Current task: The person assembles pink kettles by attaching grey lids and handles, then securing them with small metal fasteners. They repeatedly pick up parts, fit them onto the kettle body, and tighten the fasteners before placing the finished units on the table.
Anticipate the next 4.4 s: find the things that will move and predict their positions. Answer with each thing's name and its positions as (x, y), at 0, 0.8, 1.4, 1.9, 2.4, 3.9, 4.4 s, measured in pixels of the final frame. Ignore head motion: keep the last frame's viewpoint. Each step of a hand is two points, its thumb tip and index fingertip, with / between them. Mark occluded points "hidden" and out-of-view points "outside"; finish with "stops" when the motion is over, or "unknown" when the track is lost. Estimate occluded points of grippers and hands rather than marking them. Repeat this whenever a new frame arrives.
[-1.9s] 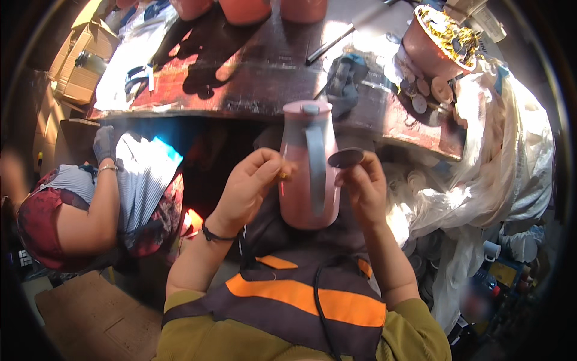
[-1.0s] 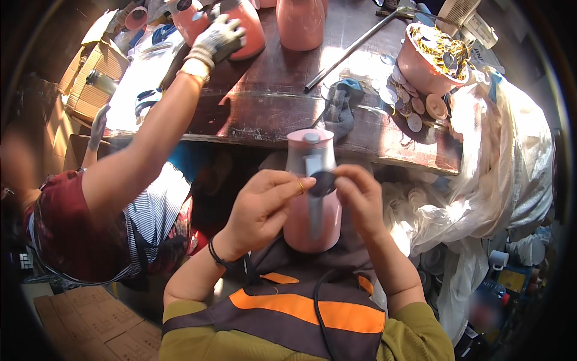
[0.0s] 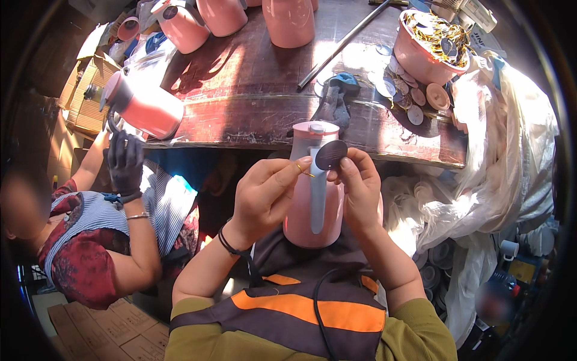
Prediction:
pink kettle with grey handle: (314, 188) (314, 192) (242, 104) (235, 94) (194, 62) stops
round dark tag with gold string: (331, 155) (243, 120) (173, 160) hidden hidden hidden hidden
pink kettle with grey handle: (288, 21) (288, 21) (288, 21) (288, 21) (288, 14) (297, 224) (291, 221)
grey and blue cloth: (334, 100) (334, 100) (334, 100) (334, 100) (334, 100) (334, 100) (371, 80)
left hand: (293, 179)/(306, 159) (264, 130)/(261, 125) (170, 157)/(166, 155) (190, 139)/(186, 132) (259, 173)/(260, 165) (240, 211)/(262, 196) (242, 151)/(272, 166)
right hand: (343, 161)/(338, 154) (318, 201)/(309, 204) (242, 143)/(240, 120) (222, 101)/(233, 70) outside (371, 175)/(375, 158) (369, 90)/(376, 82)

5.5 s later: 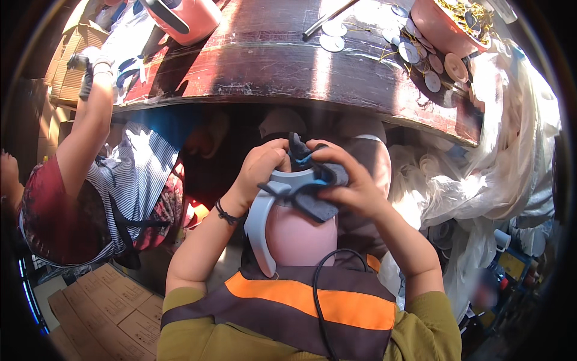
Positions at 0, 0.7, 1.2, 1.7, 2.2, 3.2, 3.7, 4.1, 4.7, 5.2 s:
pink kettle with grey handle: (299, 226) (299, 222) (295, 203) (308, 192) (315, 200) (312, 165) (321, 174) (321, 158) (316, 171) (314, 157)
grey and blue cloth: (316, 180) (304, 171) (348, 42) (337, 51) stops
round grey kettle base: hidden hidden hidden hidden hidden (398, 170) (386, 176) (395, 159) (403, 174) (386, 193)
left hand: (280, 151)/(298, 157) (274, 152)/(282, 166) (274, 138)/(276, 152) (269, 121)/(278, 136) (276, 121)/(274, 146) (240, 147)/(262, 150) (251, 153)/(273, 157) (234, 137)/(258, 139) (237, 136)/(258, 142) (225, 123)/(256, 118)
right hand: (320, 191)/(314, 150) (304, 189)/(300, 164) (353, 45)/(363, 41) (425, 239)/(424, 238) (381, 252)/(382, 252) (406, 203)/(406, 183) (385, 228)/(385, 199) (401, 189)/(388, 167) (384, 183)/(378, 165) (366, 178)/(360, 165)

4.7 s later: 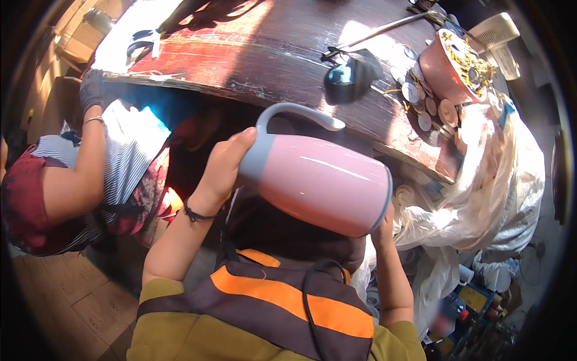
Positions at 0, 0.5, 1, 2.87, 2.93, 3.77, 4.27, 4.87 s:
pink kettle with grey handle: (314, 181) (313, 169) (315, 191) (320, 206) (317, 206) (305, 195) (298, 213) (330, 180)
round grey kettle base: (386, 199) (367, 214) hidden hidden hidden hidden hidden hidden
pink lid with grey lever: hidden hidden hidden (372, 199) (369, 200) (359, 197) (349, 229) (361, 130)
left hand: (249, 133)/(264, 144) (247, 117)/(269, 121) (297, 177)/(303, 155) (318, 220)/(324, 201) (314, 219)/(323, 201) (318, 187)/(316, 175) (305, 198)/(316, 188) (322, 194)/(321, 178)
right hand: (368, 204)/(364, 187) (352, 197)/(347, 185) (443, 163)/(441, 162) (357, 219)/(377, 178) (350, 223)/(365, 178) (344, 209)/(351, 174) (335, 272)/(328, 238) (401, 139)/(424, 126)

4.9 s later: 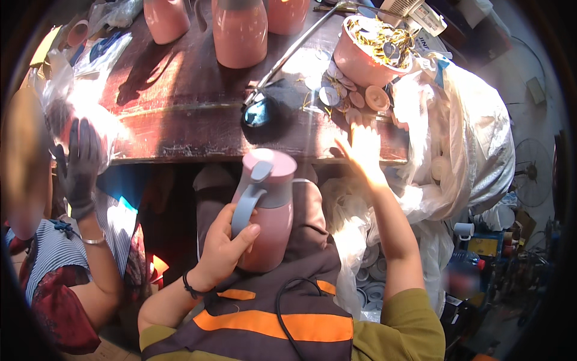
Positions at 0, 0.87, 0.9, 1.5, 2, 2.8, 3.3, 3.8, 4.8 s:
pink kettle with grey handle: (264, 214) (257, 209) (257, 209) (257, 209) (257, 209) (257, 209) (257, 209) (256, 224) (149, 26)
pink lid with grey lever: (270, 163) (262, 155) (262, 155) (262, 155) (262, 155) (262, 155) (262, 155) (236, 174) outside
round dark tag with gold string: hidden (284, 210) (287, 208) (275, 215) (277, 212) (270, 225) (238, 188) (184, 174) hidden
left hand: (256, 231)/(255, 215) (233, 198)/(243, 195) (226, 193)/(239, 192) (245, 212)/(250, 203) (237, 214)/(242, 206) (255, 238)/(274, 220) (236, 191)/(238, 182) (179, 175)/(181, 169) (205, 202)/(204, 194)
right hand: (337, 143)/(356, 121) (280, 214)/(277, 209) (284, 208)/(280, 205) (266, 217)/(262, 210) (274, 214)/(268, 211) (275, 219)/(264, 231) (279, 213)/(271, 197) (291, 237)/(282, 208) (229, 7)/outside

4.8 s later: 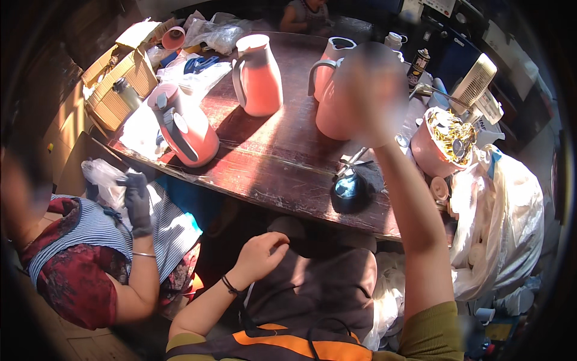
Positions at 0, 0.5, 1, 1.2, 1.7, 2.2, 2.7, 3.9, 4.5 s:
pink kettle with grey handle: (345, 104) (316, 232) (327, 300) (334, 278) (321, 263) (328, 276) (326, 267) (317, 281) (331, 283)
round grey kettle base: hidden hidden hidden hidden (397, 332) (378, 277) (382, 280) hidden hidden
left hand: (287, 249)/(286, 242) (276, 229)/(273, 202) (323, 289)/(323, 274) (325, 249)/(328, 234) (292, 236)/(297, 236) (268, 251)/(284, 247) (287, 236)/(288, 237) (281, 264)/(297, 253) (311, 284)/(316, 272)
right hand: (347, 86)/(353, 60) (364, 250)/(382, 230) (406, 316)/(406, 314) (400, 319)/(401, 322) (405, 333)/(406, 335) (364, 310)/(372, 297) (384, 280)/(378, 271) (463, 245)/(466, 238) (437, 274)/(449, 270)

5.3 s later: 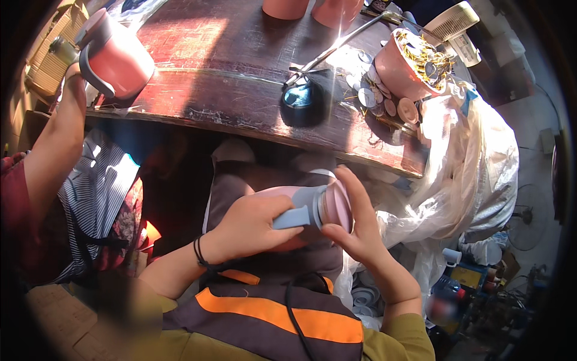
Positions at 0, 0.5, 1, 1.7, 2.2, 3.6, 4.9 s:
pink kettle with grey handle: (288, 215) (275, 217) (278, 212) (276, 221) (289, 197) (286, 201) (290, 162)
pink lid with grey lever: (338, 207) (332, 195) (337, 195) (325, 192) (304, 143) (307, 144) (317, 130)
round dark tag with gold string: hidden hidden hidden hidden hidden (312, 185) (238, 218)
left hand: (296, 231)/(289, 216) (322, 276)/(320, 246) (326, 267)/(326, 238) (313, 252)/(301, 235) (289, 197)/(291, 191) (291, 201)/(304, 176) (228, 219)/(233, 217)
right hand: (322, 229)/(339, 176) (322, 197)/(326, 171) (331, 190)/(335, 166) (314, 214)/(312, 175) (370, 97)/(375, 88) (323, 196)/(317, 191) (335, 201)/(356, 167)

